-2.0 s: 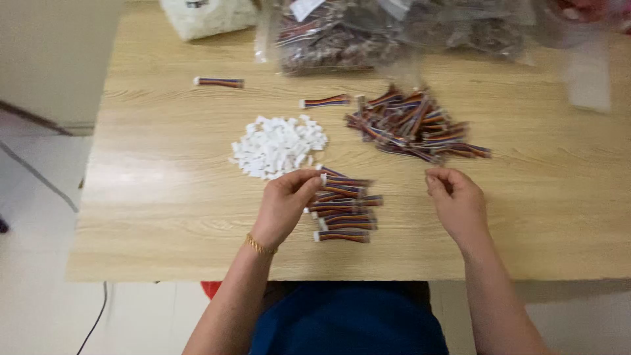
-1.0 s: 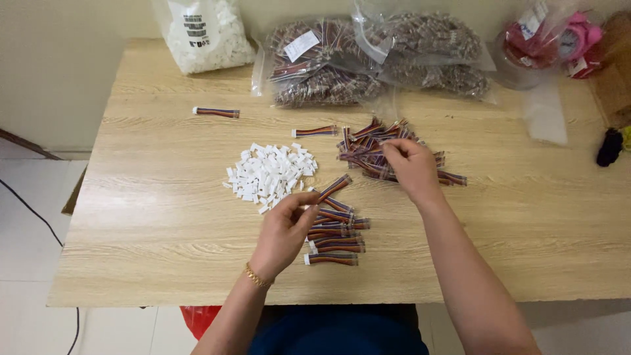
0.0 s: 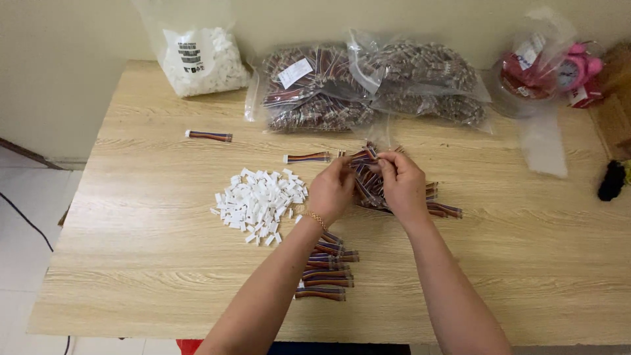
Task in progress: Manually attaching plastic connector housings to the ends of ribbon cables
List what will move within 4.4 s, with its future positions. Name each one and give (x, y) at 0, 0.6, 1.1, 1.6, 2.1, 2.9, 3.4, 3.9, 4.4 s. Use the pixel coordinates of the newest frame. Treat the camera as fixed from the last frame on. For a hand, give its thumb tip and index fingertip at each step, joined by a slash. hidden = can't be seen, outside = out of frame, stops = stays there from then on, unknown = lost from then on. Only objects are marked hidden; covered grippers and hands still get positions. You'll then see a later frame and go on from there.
multicolored ribbon cable: (367, 163) (367, 199) (351, 186) (366, 224) (347, 219) (330, 232) (321, 233) (332, 233) (329, 233)
bunch of ribbon cables with white connectors: (328, 266) (328, 266) (328, 266) (326, 266) (323, 245) (311, 274) stops
left hand: (354, 176)/(352, 163) (314, 168)/(313, 152) (304, 181)/(306, 166) (317, 312)/(328, 234) (325, 268)/(318, 225) (319, 238)/(324, 241) (333, 248)/(330, 223) (319, 245)/(327, 246) (303, 243)/(306, 249)
right hand: (381, 162)/(378, 158) (391, 183)/(374, 185) (371, 180)/(365, 179) (387, 220)/(380, 221) (372, 217)/(367, 216) (349, 231)/(335, 210) (331, 235)/(330, 221) (346, 229)/(341, 219) (354, 223)/(349, 211)

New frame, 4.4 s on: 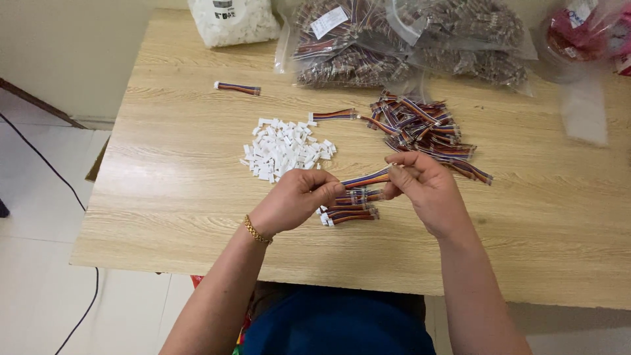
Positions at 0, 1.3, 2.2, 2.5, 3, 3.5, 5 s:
multicolored ribbon cable: (367, 178) (358, 192) (360, 186) (361, 185) (358, 179) stops
left hand: (341, 185)/(342, 193) (347, 199)/(347, 198) (338, 167)/(351, 179) (356, 179)/(357, 182) (341, 168)/(354, 178) (348, 176)/(354, 176) (335, 165)/(353, 172)
right hand: (392, 169)/(386, 158) (370, 196)/(370, 205) (362, 189)/(362, 198) (360, 188)/(358, 195) (358, 178)/(354, 185) (354, 180)/(351, 187) (352, 180)/(351, 190)

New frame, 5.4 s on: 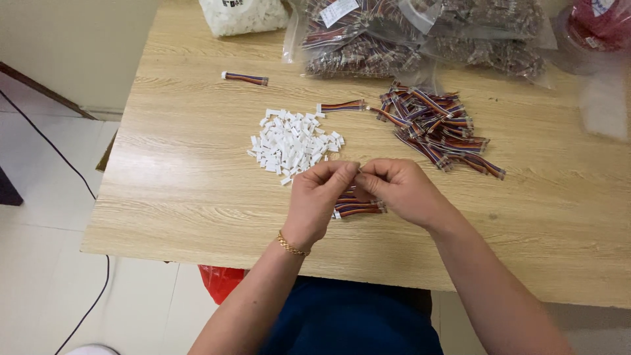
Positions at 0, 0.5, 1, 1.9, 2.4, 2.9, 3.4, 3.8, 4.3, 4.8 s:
multicolored ribbon cable: (361, 173) (368, 173) (383, 169) (353, 187) (358, 192) (357, 195) (364, 204) (362, 200) (362, 206) (363, 212)
white plastic connector housing: hidden hidden hidden (337, 180) (347, 197) (339, 195) (331, 193) (333, 194) stops
left hand: (357, 162)/(360, 167) (333, 134)/(332, 129) (336, 139)/(333, 137) (335, 177)/(340, 166) (345, 197)/(348, 188) (351, 199)/(349, 196) (331, 192)/(339, 179) (336, 200)/(344, 180) (328, 196)/(337, 183) (329, 197)/(339, 184)
right hand: (354, 177)/(352, 184) (364, 172)/(362, 180) (376, 165)/(375, 173) (352, 188)/(354, 197) (355, 190)/(355, 202) (354, 198)/(352, 206) (352, 198)/(354, 209) (350, 195)/(351, 206) (351, 202)/(353, 213) (345, 203)/(349, 213)

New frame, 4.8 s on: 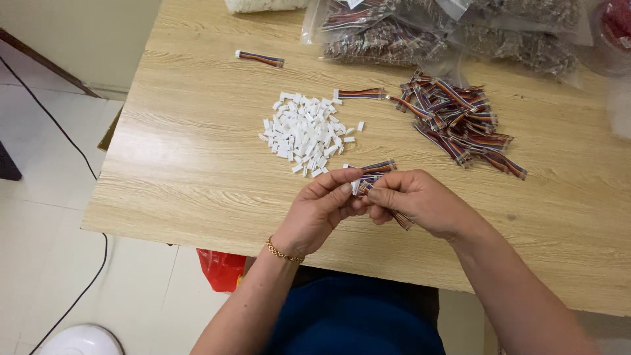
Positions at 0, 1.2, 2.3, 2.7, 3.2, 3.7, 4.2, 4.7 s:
multicolored ribbon cable: (385, 204) (374, 199) stops
right hand: (366, 193)/(369, 204) (370, 200)/(373, 213) (371, 200)/(372, 211) (371, 201)/(373, 213) (371, 201)/(371, 212) (371, 201)/(372, 212) stops

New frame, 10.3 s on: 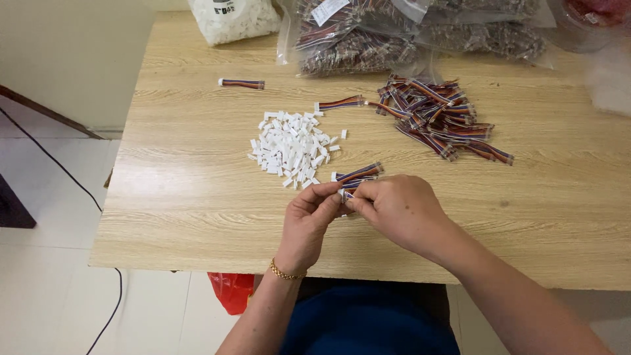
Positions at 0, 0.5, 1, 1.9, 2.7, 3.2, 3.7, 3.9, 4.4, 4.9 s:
multicolored ribbon cable: (352, 197) (351, 197) (352, 195) (351, 195) (358, 179) (359, 176) (359, 181) (357, 179) (357, 182) hidden
white plastic connector housing: (342, 195) (341, 195) (340, 194) (342, 192) (346, 175) (348, 176) (352, 179) (349, 177) (332, 179) hidden
multicolored ribbon cable: hidden hidden hidden hidden hidden hidden hidden hidden (408, 108) (377, 122)
left hand: (338, 196)/(340, 185) (337, 197)/(338, 186) (336, 195)/(338, 182) (336, 196)/(337, 184) (345, 179)/(344, 168) (341, 173)/(348, 165) (354, 182)/(356, 178) (353, 178)/(357, 177) (335, 181)/(329, 173) (354, 151)/(349, 125)
right hand: (356, 203)/(361, 206) (357, 202)/(358, 208) (353, 201)/(352, 208) (354, 197)/(358, 205) (355, 187)/(354, 195) (363, 182)/(364, 192) (362, 187)/(363, 194) (360, 182)/(353, 184) (390, 125)/(405, 114) (400, 126)/(393, 119)

